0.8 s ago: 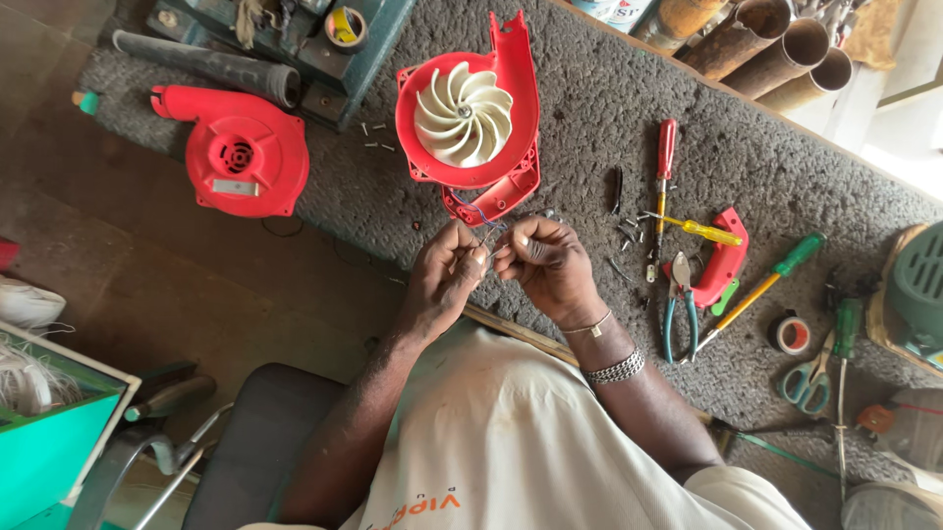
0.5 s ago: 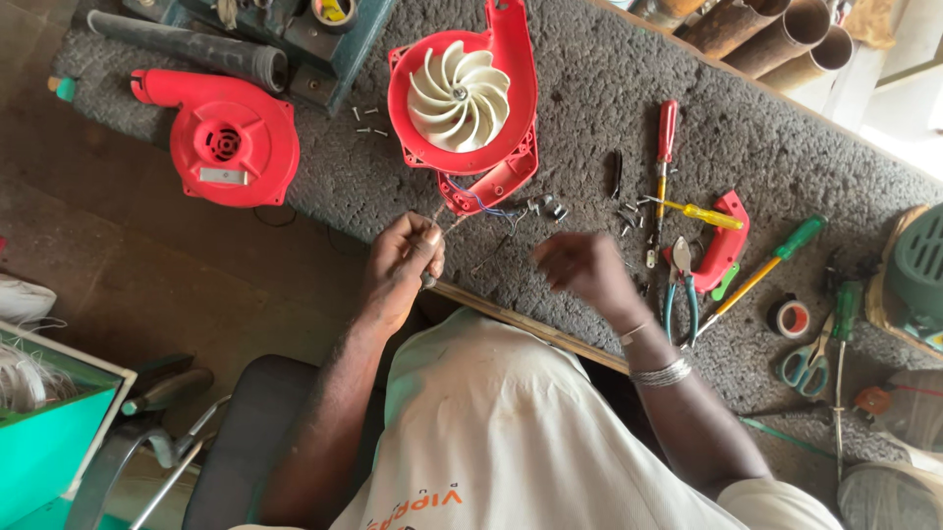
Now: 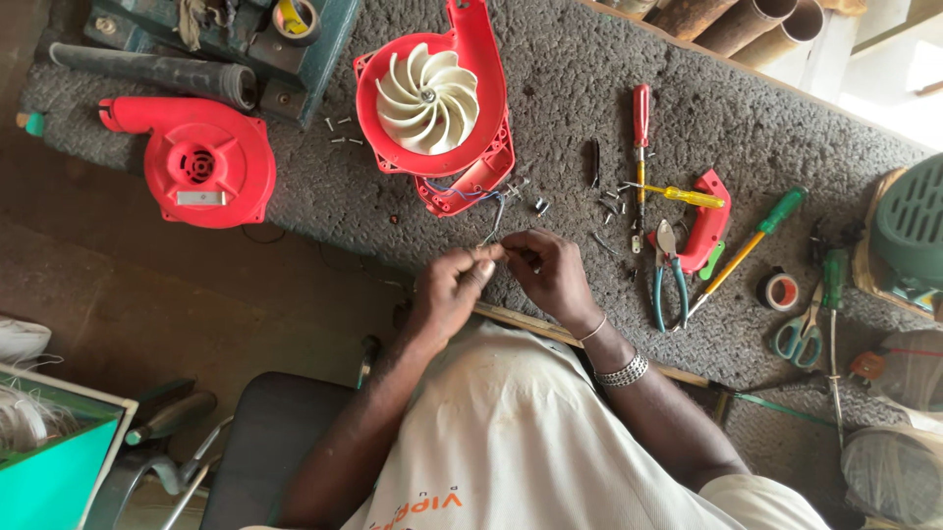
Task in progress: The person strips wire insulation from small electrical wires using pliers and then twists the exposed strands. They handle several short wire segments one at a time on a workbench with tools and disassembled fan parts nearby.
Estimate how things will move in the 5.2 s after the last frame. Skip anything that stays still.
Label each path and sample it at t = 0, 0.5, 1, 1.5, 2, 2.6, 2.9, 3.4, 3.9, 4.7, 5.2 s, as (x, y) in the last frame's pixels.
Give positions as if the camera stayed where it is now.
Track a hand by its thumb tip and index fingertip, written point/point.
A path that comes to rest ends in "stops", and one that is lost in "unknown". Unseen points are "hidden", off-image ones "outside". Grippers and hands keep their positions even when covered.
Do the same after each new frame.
thin electrical wires with stripped ends: (491, 244) (495, 248) (495, 245) (503, 243) (506, 240) (506, 237) (511, 235) (517, 239) (511, 236) (516, 238) (504, 239)
left hand: (493, 264)/(501, 255) (498, 263)/(504, 251) (500, 251)/(500, 253) (498, 242)/(504, 246) (504, 237)/(504, 242) (512, 235)/(509, 244) (513, 237)/(509, 245) (518, 243)/(514, 252) (513, 240)/(508, 254) (519, 240)/(514, 250) (509, 239)/(503, 251)
right hand: (506, 257)/(505, 247) (509, 262)/(506, 260) (518, 257)/(520, 251) (533, 257)/(525, 242) (522, 253)/(528, 238) (524, 246)/(527, 244) (536, 244)/(525, 254) (530, 255)/(535, 252) (530, 258)/(528, 246) (530, 259)/(533, 248) (532, 258)/(537, 239)

